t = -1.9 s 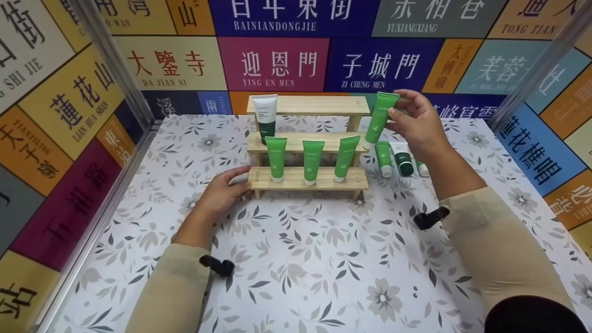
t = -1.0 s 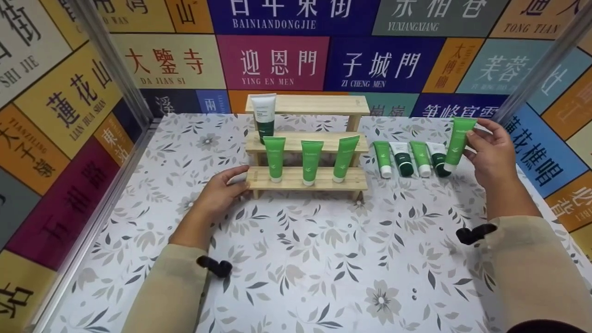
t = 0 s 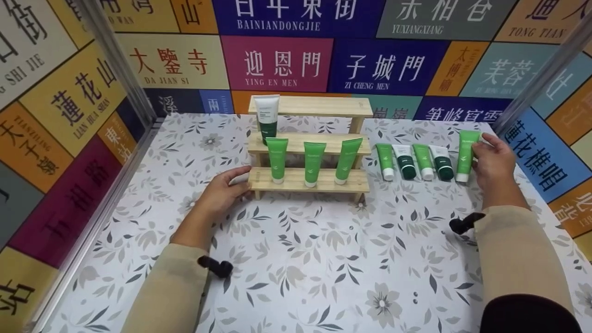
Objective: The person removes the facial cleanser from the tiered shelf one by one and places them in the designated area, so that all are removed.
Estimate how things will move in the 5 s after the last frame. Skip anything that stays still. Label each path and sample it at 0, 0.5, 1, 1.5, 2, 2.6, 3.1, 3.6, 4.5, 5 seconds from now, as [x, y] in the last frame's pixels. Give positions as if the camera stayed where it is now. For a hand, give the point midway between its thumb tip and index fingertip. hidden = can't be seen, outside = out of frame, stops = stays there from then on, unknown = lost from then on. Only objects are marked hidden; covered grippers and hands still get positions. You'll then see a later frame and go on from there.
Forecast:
right hand: [481, 133] [476, 139] [475, 147] [479, 142] [458, 128] [419, 119] [379, 107] [337, 92] [279, 98] [293, 98]

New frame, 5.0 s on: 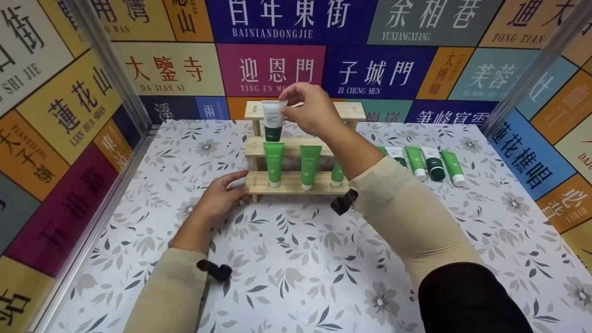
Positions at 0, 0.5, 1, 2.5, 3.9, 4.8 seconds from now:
white and dark green tube: [273, 124] [320, 116] [357, 123] [384, 185] [379, 202] [382, 205]
right hand: [289, 103] [338, 94] [377, 101] [397, 159] [389, 176] [392, 166]

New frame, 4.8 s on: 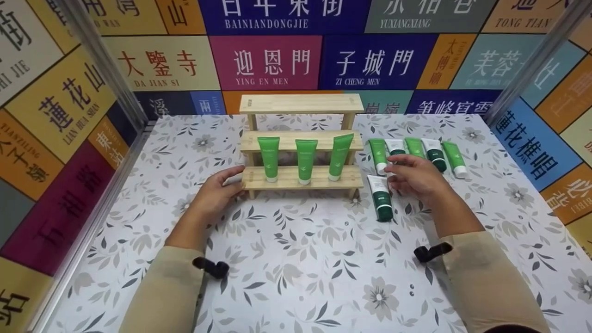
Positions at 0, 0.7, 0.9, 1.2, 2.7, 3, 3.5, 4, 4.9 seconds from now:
light green tube with white cap: [339, 156] [339, 156] [339, 156] [339, 157] [384, 158] [395, 161] [409, 170] [407, 182] [405, 195]
right hand: [392, 159] [371, 149] [367, 144] [362, 138] [401, 135] [414, 136] [426, 142] [420, 153] [415, 166]

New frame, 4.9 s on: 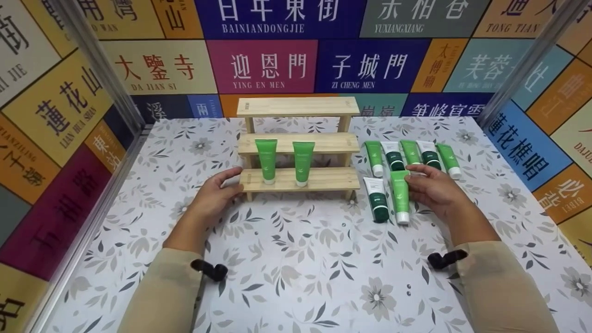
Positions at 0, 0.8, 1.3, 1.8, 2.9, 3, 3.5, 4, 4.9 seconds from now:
light green tube with white cap: [302, 164] [302, 164] [302, 164] [302, 164] [302, 164] [302, 164] [302, 164] [307, 164] [360, 163]
right hand: [410, 168] [410, 171] [412, 170] [405, 160] [335, 147] [332, 146] [317, 144] [325, 145] [377, 138]

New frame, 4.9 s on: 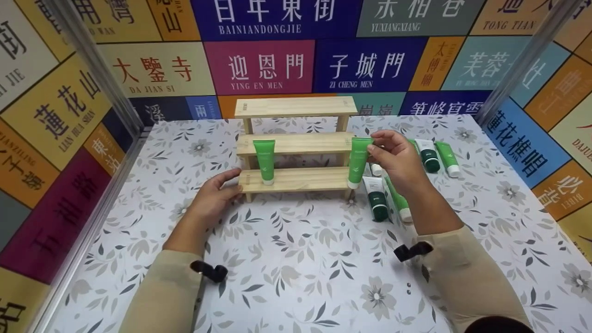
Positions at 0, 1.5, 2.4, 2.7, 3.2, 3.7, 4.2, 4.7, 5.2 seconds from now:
light green tube with white cap: [358, 162] [422, 186] [418, 196] [419, 198] stops
right hand: [375, 138] [432, 152] [424, 166] [425, 167] [429, 167] [428, 160] [404, 157] [363, 158] [319, 154]

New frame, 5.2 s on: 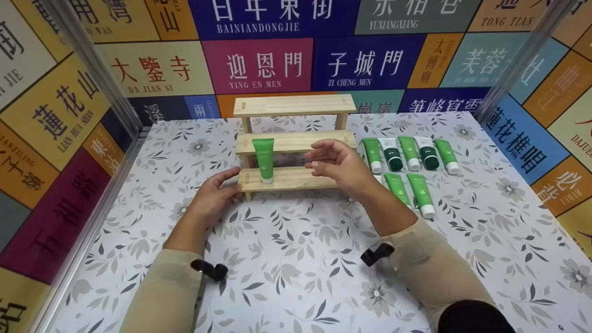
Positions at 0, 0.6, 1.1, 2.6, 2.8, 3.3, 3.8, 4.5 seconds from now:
light green tube with white cap: [265, 160] [265, 160] [265, 160] [317, 159] [334, 159] [368, 158] [403, 166] [442, 175]
right hand: [318, 152] [289, 143] [280, 140] [331, 138] [348, 136] [385, 132] [418, 136] [454, 145]

